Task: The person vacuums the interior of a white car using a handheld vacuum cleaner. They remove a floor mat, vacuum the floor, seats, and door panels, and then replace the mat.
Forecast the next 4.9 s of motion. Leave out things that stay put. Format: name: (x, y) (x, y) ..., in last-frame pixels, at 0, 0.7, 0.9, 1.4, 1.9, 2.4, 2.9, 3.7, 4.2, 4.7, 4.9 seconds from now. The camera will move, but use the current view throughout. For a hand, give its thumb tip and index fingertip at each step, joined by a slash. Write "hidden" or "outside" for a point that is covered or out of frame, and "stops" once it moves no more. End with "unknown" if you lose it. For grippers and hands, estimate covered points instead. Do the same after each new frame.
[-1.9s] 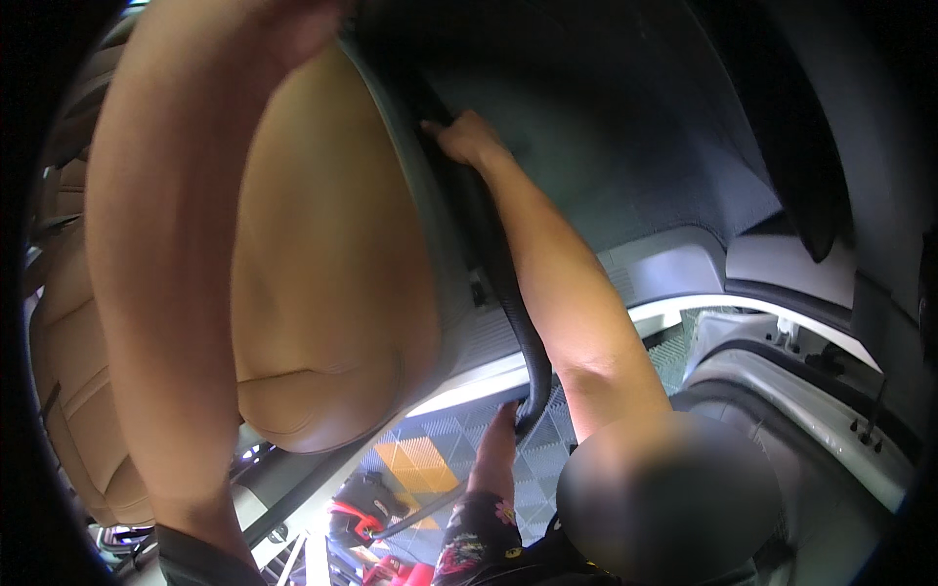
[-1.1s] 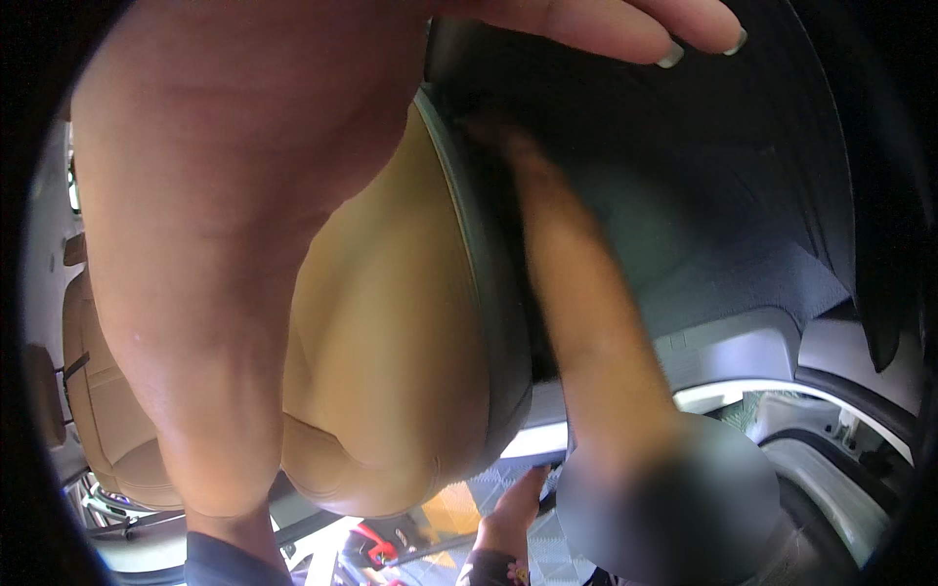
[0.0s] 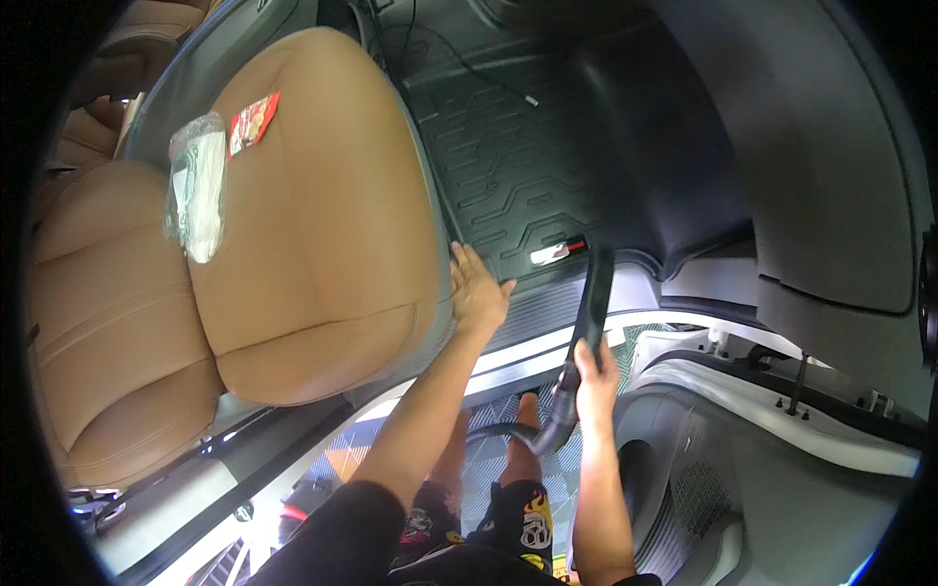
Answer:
black vacuum hose with crevice nozzle: (589, 330) (573, 302) (566, 300) (533, 234) (528, 231) (532, 228) (531, 231) (543, 224) (549, 226) (484, 212) (529, 265)
black rubber floor mat: (535, 168) (543, 161) (540, 158) (544, 157) (544, 154) (548, 153) (551, 148) (548, 145) (552, 141) (550, 129) (550, 129)
left hand: (514, 283)/(473, 244) (489, 207)/(432, 214) (489, 207)/(436, 218) (491, 207)/(442, 217) (487, 202)/(434, 208) (488, 203)/(442, 206) (480, 203)/(435, 207) (480, 206)/(436, 214) (482, 213)/(444, 215) (531, 296)/(504, 253) (554, 298)/(529, 257)
right hand: (577, 348)/(586, 332) (564, 330)/(573, 311) (557, 329)/(568, 311) (526, 246)/(552, 218) (521, 245)/(545, 224) (524, 245)/(547, 221) (524, 247)/(546, 222) (533, 242)/(558, 220) (542, 249)/(564, 227) (460, 191)/(466, 164) (477, 232)/(478, 204)

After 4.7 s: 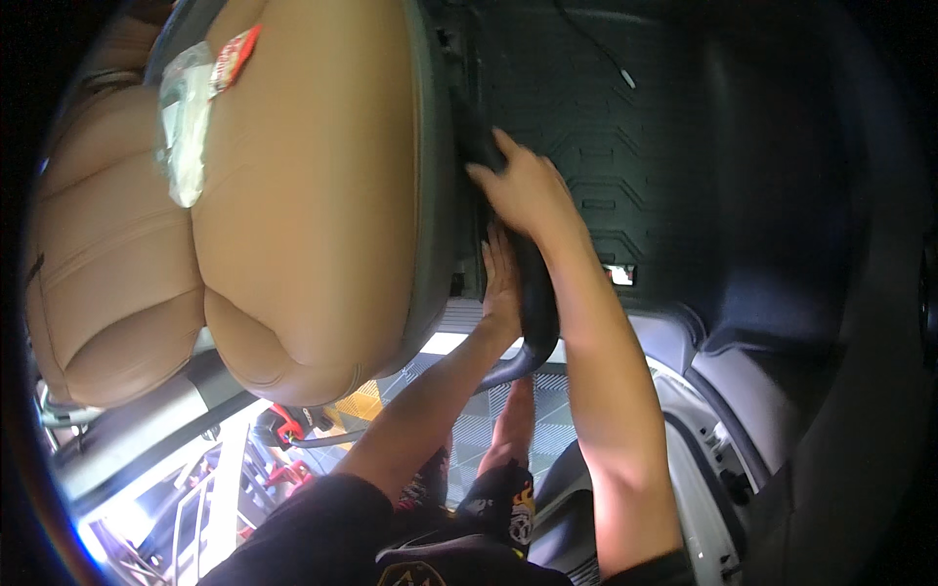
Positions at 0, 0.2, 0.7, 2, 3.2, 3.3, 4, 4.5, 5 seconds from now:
black vacuum hose with crevice nozzle: (506, 198) (543, 273) (495, 442) (295, 333) (216, 205) (212, 178) (272, 234) (284, 225) (287, 225)
clear plastic bag with white contents: (185, 125) (185, 125) (185, 125) (220, 141) outside stops
red snack packet: (234, 60) (234, 60) (234, 60) (211, 106) outside stops
small cream toy car: hidden hidden (184, 160) (184, 160) (184, 160) (184, 160) (203, 138) (178, 62) outside
left hand: (542, 294)/(526, 238) (566, 304)/(555, 249) (262, 353)/(279, 338) (213, 105)/(218, 99) (213, 232)/(197, 219) (211, 221)/(195, 208) (230, 142)/(211, 144) (195, 65)/(183, 63) (218, 125)/(205, 128)
right hand: (479, 168)/(500, 131) (491, 219)/(506, 179) (490, 503)/(517, 420) (295, 405)/(320, 327) (188, 202)/(233, 149) (189, 188)/(233, 131) (251, 251)/(282, 185) (272, 255)/(303, 192) (275, 242)/(303, 198)

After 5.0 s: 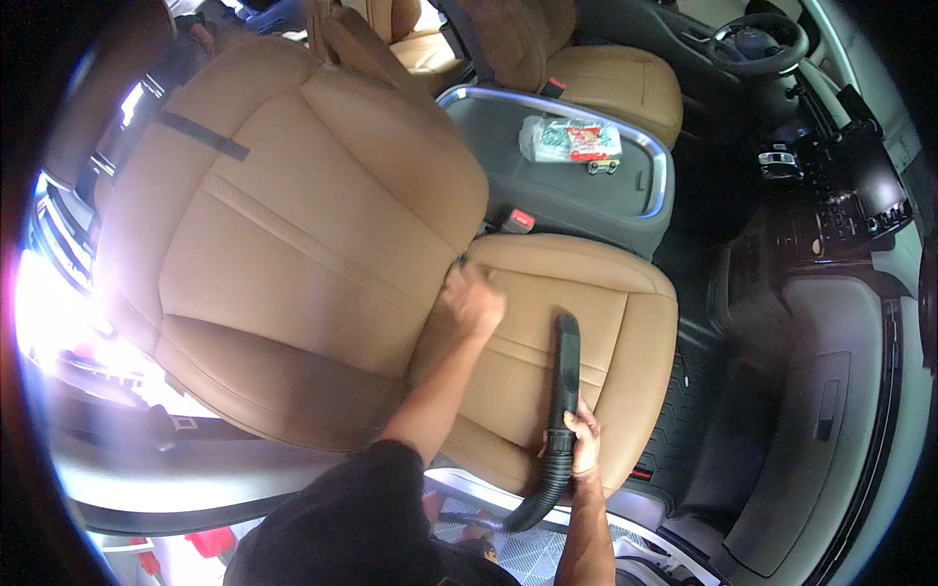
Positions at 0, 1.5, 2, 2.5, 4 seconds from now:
black vacuum hose with crevice nozzle: (563, 403) (557, 403) (571, 405) (451, 353) (518, 422)
small blue pen-like stick: (462, 262) (547, 218) (610, 199) stops
left hand: (499, 269)/(479, 254) (524, 229)/(525, 226) (491, 297)/(489, 268) (454, 344)/(439, 319) (436, 343)/(432, 323)
right hand: (569, 414)/(568, 390) (556, 417)/(561, 387) (577, 416)/(572, 397) (457, 322)/(486, 305) (519, 425)/(541, 395)

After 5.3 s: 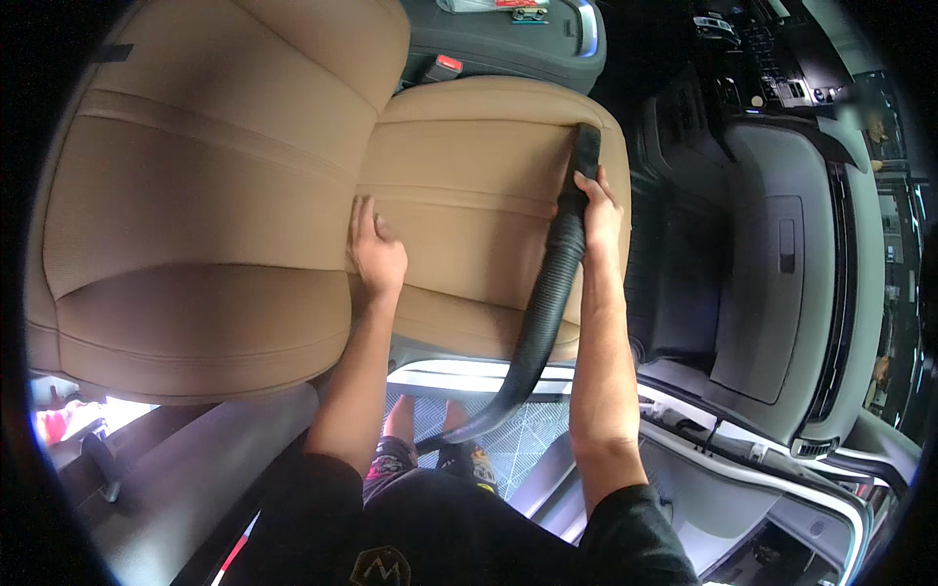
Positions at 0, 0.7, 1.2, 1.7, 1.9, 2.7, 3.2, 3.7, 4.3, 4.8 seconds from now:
black vacuum hose with crevice nozzle: (569, 217) (583, 399) (564, 336) (425, 306) (423, 324) (406, 222) (452, 523) outside outside outside
left hand: (376, 223)/(366, 201) (378, 215)/(372, 193) (434, 348)/(408, 311) (407, 387)/(384, 353) (390, 396)/(371, 366) (394, 493)/(386, 469) (461, 394)/(484, 405) outside outside outside
right hand: (578, 181)/(580, 169) (581, 396)/(588, 361) (569, 360)/(555, 311) (418, 303)/(423, 265) (408, 326)/(421, 284) (394, 180)/(415, 161) (446, 555)/(470, 509) outside outside outside

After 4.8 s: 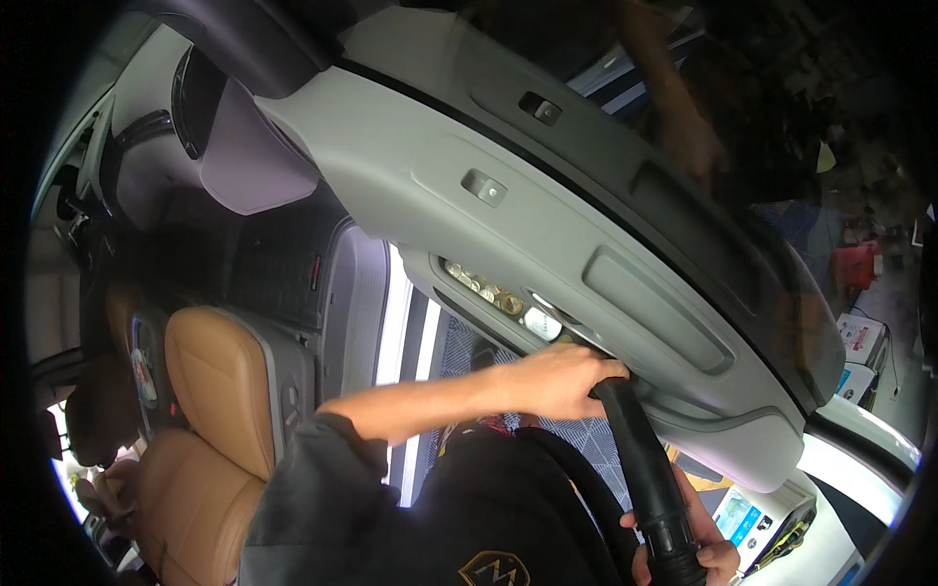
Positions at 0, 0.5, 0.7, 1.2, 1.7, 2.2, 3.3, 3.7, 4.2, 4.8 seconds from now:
black vacuum hose with crevice nozzle: (648, 476) (599, 471) (608, 516) (660, 479) (727, 485) (722, 479) (718, 498) (638, 455) (625, 448) (763, 522)
left hand: (609, 410)/(626, 380) (571, 393)/(598, 361) (601, 402)/(622, 375) (663, 334)/(665, 299) (696, 368)/(730, 348) (689, 370)/(707, 334) (709, 394)/(727, 361) (571, 285)/(598, 235) (625, 270)/(610, 253) (776, 445)/(804, 414)
right hand: (709, 554)/(672, 469) (636, 561)/(628, 464) outside/(650, 517) (695, 562)/(684, 445) (755, 545)/(742, 465) (758, 513)/(732, 462) (745, 536)/(732, 475) (662, 521)/(649, 409) (665, 507)/(647, 420) (778, 554)/(775, 511)

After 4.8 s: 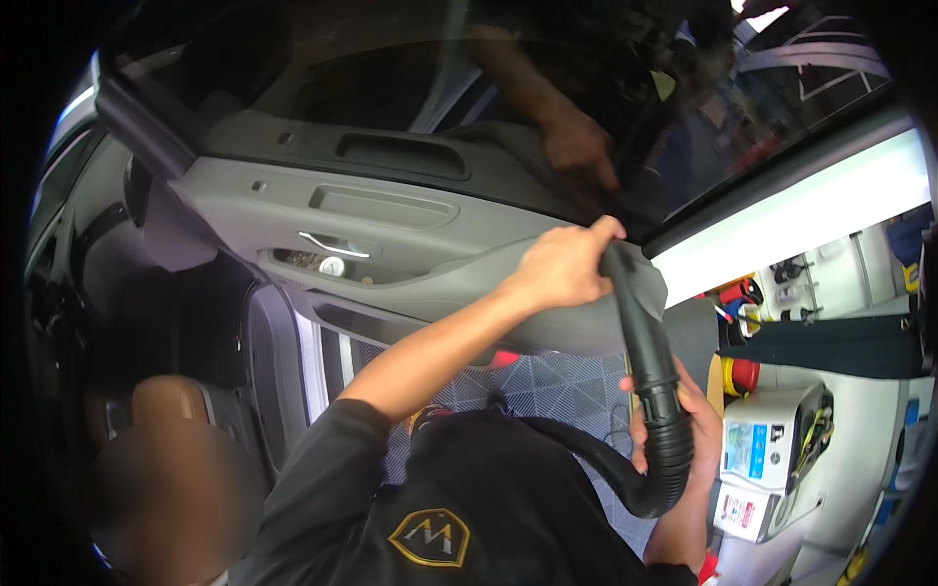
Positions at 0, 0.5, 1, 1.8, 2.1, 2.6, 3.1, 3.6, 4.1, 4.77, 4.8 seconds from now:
black vacuum hose with crevice nozzle: (649, 366) (607, 424) (529, 380) (406, 340) (468, 362) (437, 355) (404, 346) (403, 337) (377, 339) (316, 394) (317, 400)
left hand: (605, 282)/(616, 238) (580, 375)/(576, 363) (496, 370)/(495, 360) (374, 326)/(363, 315) (452, 363)/(445, 343) (428, 374)/(418, 352) (408, 510)/(404, 504) (400, 500)/(397, 496) (419, 497)/(421, 492) (407, 477)/(402, 478) (399, 470)/(393, 472)
right hand: (692, 386)/(655, 347) (633, 481)/(623, 428) (529, 393)/(530, 366) (399, 342)/(409, 323) (461, 376)/(474, 362) (441, 363)/(450, 347) (390, 334)/(403, 341) (401, 339)/(390, 311) (369, 341)/(382, 343) (315, 402)/(324, 390) (317, 405)/(325, 393)

